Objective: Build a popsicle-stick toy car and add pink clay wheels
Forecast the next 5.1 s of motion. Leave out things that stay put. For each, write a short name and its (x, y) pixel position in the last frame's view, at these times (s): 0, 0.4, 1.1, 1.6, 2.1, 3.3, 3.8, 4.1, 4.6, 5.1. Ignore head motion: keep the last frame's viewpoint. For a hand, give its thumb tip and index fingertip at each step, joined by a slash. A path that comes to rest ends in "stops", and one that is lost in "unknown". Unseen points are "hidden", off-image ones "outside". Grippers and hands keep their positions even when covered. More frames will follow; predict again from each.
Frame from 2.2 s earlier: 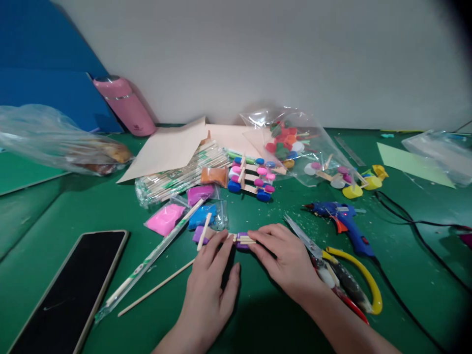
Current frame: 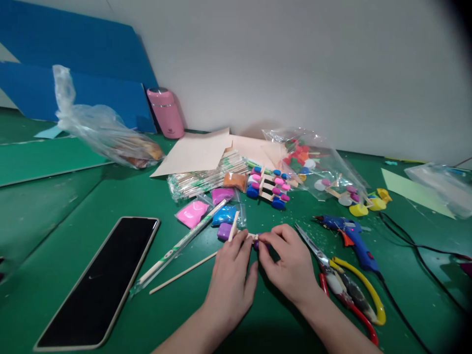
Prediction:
bare wooden chopstick: (188, 270) (188, 270) (188, 270) (188, 270) (188, 270) (188, 270) (188, 270) (189, 270) (212, 301) (226, 316)
left hand: (252, 262)/(253, 238) (252, 263)/(254, 240) (254, 262)/(257, 239) (253, 265)/(257, 240) (255, 268)/(259, 242) (257, 274)/(261, 245) (223, 297)/(230, 284) (192, 269)/(198, 268) (222, 295)/(227, 298) (249, 315)/(261, 321)
right hand: (264, 244)/(258, 241) (290, 250)/(292, 264) (266, 251)/(260, 247) (309, 241)/(304, 249) (425, 237)/(471, 229) (285, 248)/(288, 225) (304, 250)/(306, 233) (301, 255)/(302, 238) (290, 268)/(284, 256) (271, 292)/(263, 301)

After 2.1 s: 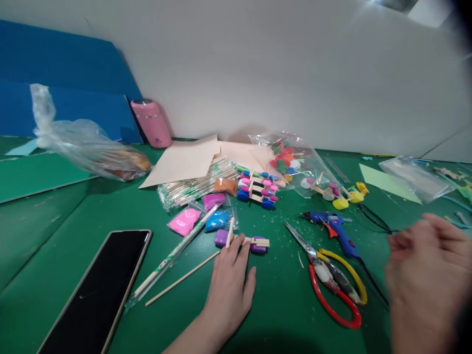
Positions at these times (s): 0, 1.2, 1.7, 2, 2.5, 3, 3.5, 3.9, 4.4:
bare wooden chopstick: (185, 275) (185, 275) (185, 275) (185, 278) (209, 304) (223, 315) (173, 285) (168, 277) (168, 277)
left hand: (250, 268)/(252, 243) (252, 274)/(254, 246) (220, 299)/(226, 285) (188, 276)/(195, 275) (219, 296)/(223, 299) (245, 311)/(256, 315) (198, 275)/(201, 273) (188, 262)/(192, 253) (192, 258)/(190, 263)
right hand: (388, 223)/(422, 212) (276, 246)/(277, 225) (292, 245)/(293, 230) (290, 250)/(290, 235) (280, 263)/(273, 253) (264, 287)/(257, 297) (291, 273)/(282, 287) (300, 264)/(292, 267) (293, 263)/(286, 265)

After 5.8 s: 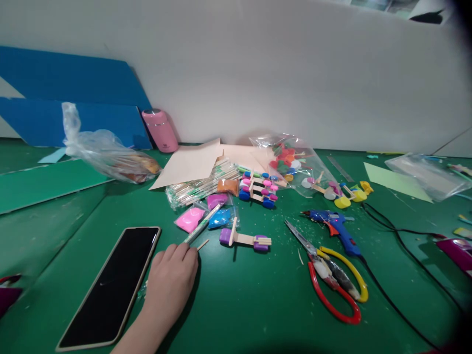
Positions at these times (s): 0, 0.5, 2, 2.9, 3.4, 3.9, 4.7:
bag of orange clay: (228, 186) (228, 186) (228, 186) (228, 186) (228, 186) (233, 187) (218, 218)
left hand: (197, 253)/(195, 256) (198, 254)/(196, 251) (196, 217)/(190, 216) (196, 214)/(190, 212) (220, 196)/(217, 187) (233, 185)/(233, 176) (222, 216)/(224, 212)

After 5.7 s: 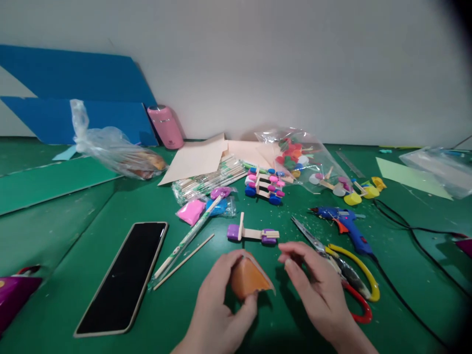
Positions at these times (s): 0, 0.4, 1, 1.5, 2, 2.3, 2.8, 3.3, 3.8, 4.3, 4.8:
bag of orange clay: (249, 278) (259, 298) (263, 313) (259, 314) (261, 327) (260, 326) (259, 316) (255, 308) (255, 302) stops
left hand: (249, 285)/(244, 256) (275, 307)/(270, 291) (275, 313)/(271, 317) (274, 321)/(268, 321) (269, 305)/(272, 332) (269, 300)/(266, 327) (264, 285)/(259, 313) (260, 279)/(253, 306) stops
right hand: (285, 264)/(279, 245) (275, 280)/(271, 294) (276, 279)/(272, 298) (274, 298)/(271, 310) (275, 302)/(275, 320) (271, 306)/(275, 322) (267, 302)/(267, 312) (266, 304)/(263, 306) (266, 309)/(263, 309) (265, 305)/(264, 311) (267, 299)/(266, 316)

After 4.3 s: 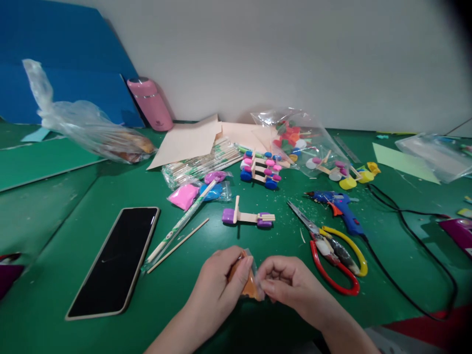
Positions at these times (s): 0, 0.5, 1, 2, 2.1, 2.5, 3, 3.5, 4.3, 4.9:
bag of orange clay: (249, 282) (249, 281) (250, 283) (247, 281) (236, 271) (218, 148) (218, 158) stops
bag of pink clay: (184, 196) (184, 196) (184, 196) (184, 196) (184, 196) (184, 196) (184, 196) (185, 191) (273, 246) (312, 237)
wrapped pair of chopsticks: (181, 221) (181, 221) (181, 221) (181, 221) (181, 221) (181, 221) (181, 221) (181, 221) (181, 221) (168, 235)
left hand: (251, 259)/(246, 283) (252, 259)/(246, 282) (253, 261)/(249, 282) (260, 277)/(257, 285) (247, 258)/(246, 264) (229, 154)/(226, 155) (215, 155)/(217, 149) (191, 197)/(184, 188) (260, 267)/(281, 237) (213, 196)/(223, 181)
right hand: (259, 284)/(258, 289) (261, 278)/(259, 294) (260, 275)/(261, 287) (261, 269)/(266, 282) (268, 257)/(268, 269) (282, 247)/(275, 254) (276, 250)/(269, 257) (273, 250)/(267, 255) (271, 245)/(259, 224) (316, 229)/(303, 220)

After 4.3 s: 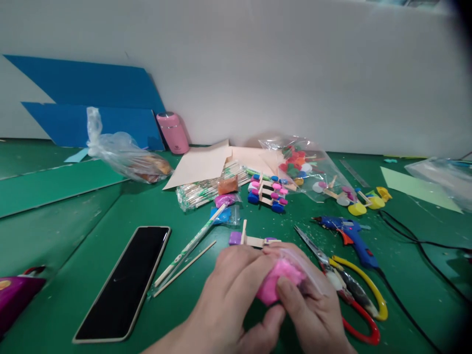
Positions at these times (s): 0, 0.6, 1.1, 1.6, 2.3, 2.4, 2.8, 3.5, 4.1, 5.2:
bag of orange clay: (228, 184) (228, 184) (228, 184) (228, 184) (228, 184) (238, 183) (232, 172) hidden hidden hidden
bag of pink clay: (282, 278) (321, 269) (317, 274) (316, 282) (313, 278) (317, 278) (314, 276) (316, 281) (279, 306) (266, 327)
bag of purple clay: (225, 200) (227, 198) (217, 193) (215, 191) (220, 189) (220, 190) (219, 190) stops
bag of blue clay: (221, 214) (224, 212) (214, 205) stops
wrapped pair of chopsticks: (190, 245) (178, 257) (169, 266) (168, 267) (177, 251) (179, 247) (184, 239) stops
bundle of wrapped chopsticks: (209, 188) (209, 188) (207, 181) (208, 178) (207, 175) (207, 175) (207, 175) (213, 171) (212, 180) (212, 180)
left hand: (269, 298)/(289, 269) (223, 217)/(233, 203) (209, 210)/(219, 199) (215, 211)/(215, 201) (228, 204)/(227, 204) (239, 187)/(241, 180) (235, 179)/(235, 170) (220, 162)/(221, 159) (287, 311)/(283, 303) (270, 299)/(267, 331)
right hand: (280, 276)/(268, 252) (325, 260)/(312, 248) (318, 266)/(308, 253) (317, 274)/(305, 258) (313, 272)/(301, 258) (318, 272)/(305, 257) (315, 271)/(303, 258) (318, 274)/(305, 260) (292, 287)/(265, 282) (281, 300)/(284, 322)

